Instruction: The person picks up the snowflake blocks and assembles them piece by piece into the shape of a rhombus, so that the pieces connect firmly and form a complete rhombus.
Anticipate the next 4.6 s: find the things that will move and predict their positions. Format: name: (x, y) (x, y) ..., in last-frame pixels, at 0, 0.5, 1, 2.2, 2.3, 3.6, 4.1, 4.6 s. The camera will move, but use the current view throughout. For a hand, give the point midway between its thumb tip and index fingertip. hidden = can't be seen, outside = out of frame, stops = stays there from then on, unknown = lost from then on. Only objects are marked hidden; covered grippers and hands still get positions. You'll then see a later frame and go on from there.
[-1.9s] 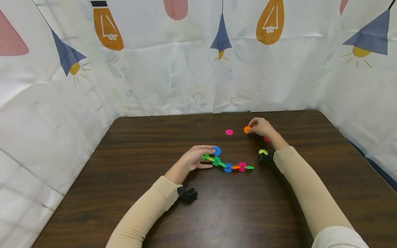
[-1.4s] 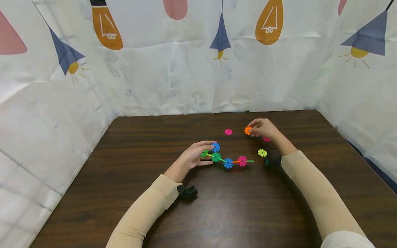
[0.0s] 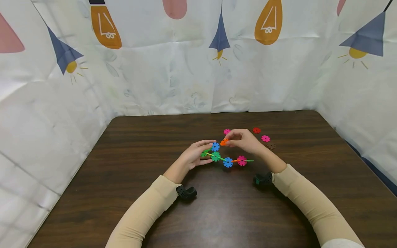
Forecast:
orange snowflake block: (224, 143) (223, 143) (223, 143) (221, 144) (221, 144) (214, 141) stops
right hand: (220, 143) (219, 145) (219, 144) (218, 145) (218, 146) (250, 130) (259, 136) (261, 138)

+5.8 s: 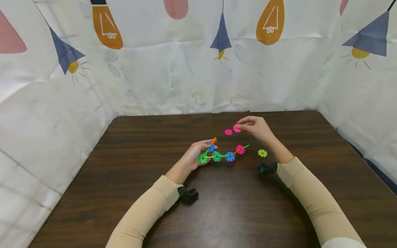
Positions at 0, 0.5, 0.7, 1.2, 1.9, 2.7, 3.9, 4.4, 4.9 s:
orange snowflake block: (214, 141) (214, 141) (214, 141) (215, 142) (213, 142) (217, 146) (205, 140) stops
pink snowflake block: (237, 128) (225, 131) (221, 133) (218, 135) (217, 137) (218, 137) (206, 134) stops
left hand: (207, 143) (207, 144) (208, 144) (207, 144) (209, 142) (211, 142) (201, 142) (200, 137) (204, 140)
right hand: (232, 125) (219, 128) (215, 130) (212, 133) (212, 134) (212, 135) (244, 124) (254, 125) (254, 130)

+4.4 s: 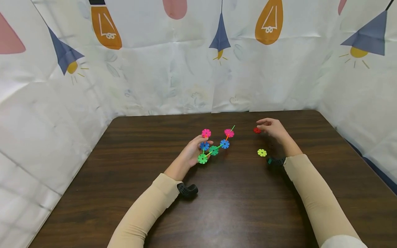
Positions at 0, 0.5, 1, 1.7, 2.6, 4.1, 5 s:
multicolored snowflake block assembly: (214, 150) (214, 152) (214, 152) (214, 152) (216, 152) (216, 156) (216, 159)
pink snowflake block: (206, 133) (207, 135) (207, 135) (207, 135) (208, 135) (210, 139) (212, 140)
red snowflake block: (257, 130) (256, 129) (257, 129) (258, 129) (251, 124) (219, 133) (217, 137)
left hand: (199, 137) (203, 140) (203, 139) (203, 137) (204, 138) (206, 141) (209, 143)
right hand: (253, 125) (253, 130) (253, 130) (255, 129) (248, 122) (214, 132) (214, 137)

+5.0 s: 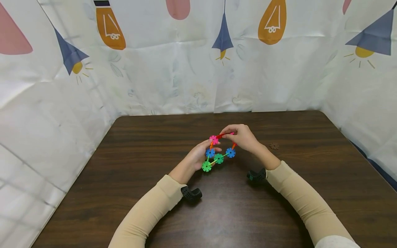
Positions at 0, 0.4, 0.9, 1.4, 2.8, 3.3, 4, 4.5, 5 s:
orange snowflake block: (212, 146) (212, 148) (214, 149) (214, 149) (203, 147) (203, 147) (204, 147) (206, 146) (208, 148)
pink snowflake block: (214, 140) (215, 141) (216, 143) (214, 141) (203, 141) (203, 141) (205, 141) (207, 141) (209, 142)
red snowflake block: (220, 136) (221, 139) (221, 140) (220, 138) (207, 135) (207, 136) (208, 135) (211, 135) (213, 136)
pink snowflake block: hidden hidden hidden hidden (229, 132) (230, 131) (234, 127) (231, 122) (221, 129)
left hand: (211, 142) (212, 145) (214, 146) (214, 144) (203, 138) (203, 137) (203, 137) (206, 137) (208, 138)
right hand: (216, 137) (218, 139) (218, 140) (215, 139) (226, 131) (226, 132) (231, 125) (228, 121) (217, 127)

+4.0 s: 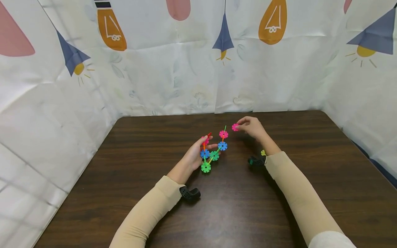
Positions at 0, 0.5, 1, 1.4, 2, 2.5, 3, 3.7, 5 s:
multicolored snowflake block assembly: (215, 156) (216, 156) (218, 157) (219, 157) (220, 157) (220, 159) stops
orange snowflake block: (205, 147) (206, 147) (208, 148) (210, 149) (210, 148) (211, 150) (211, 151) stops
pink snowflake block: (205, 141) (208, 141) (210, 142) (210, 142) (210, 141) (211, 142) (211, 146) stops
red snowflake block: (209, 136) (211, 135) (214, 136) (215, 137) (217, 136) (217, 139) (216, 142) stops
pink snowflake block: (235, 127) (232, 122) (222, 130) (220, 130) (220, 132) (220, 134) (219, 136) stops
left hand: (204, 138) (207, 137) (209, 138) (210, 139) (212, 138) (213, 140) stops
right hand: (232, 125) (229, 121) (218, 128) (216, 129) (216, 130) (216, 132) (217, 132) (248, 139) (260, 151)

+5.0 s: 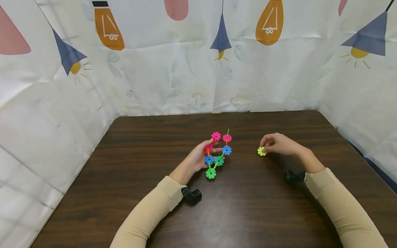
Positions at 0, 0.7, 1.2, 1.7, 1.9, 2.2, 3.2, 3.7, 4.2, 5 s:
multicolored snowflake block assembly: (219, 161) (220, 162) (220, 164) (220, 165) (219, 167) (221, 169) (220, 172) (220, 172) (220, 170) (220, 166)
orange snowflake block: (208, 153) (210, 154) (210, 155) (210, 155) (209, 156) (211, 160) (211, 163) (211, 163) (209, 162) (208, 160)
pink snowflake block: (208, 148) (210, 149) (210, 150) (210, 150) (210, 152) (210, 154) (211, 157) (210, 157) (209, 156) (207, 154)
pink snowflake block: (216, 136) (218, 137) (219, 139) (219, 140) (219, 140) (219, 143) (220, 148) (219, 146) (216, 144) (212, 141)
yellow-green snowflake block: (262, 151) (241, 133) (230, 130) (225, 134) (225, 136) (223, 138) (224, 142) (223, 142) (220, 140) (216, 136)
left hand: (210, 142) (211, 142) (212, 143) (213, 144) (213, 145) (212, 145) (216, 148) (216, 146) (214, 146) (211, 143)
right hand: (257, 150) (238, 132) (225, 129) (221, 133) (221, 135) (220, 137) (222, 142) (221, 140) (235, 136) (264, 141)

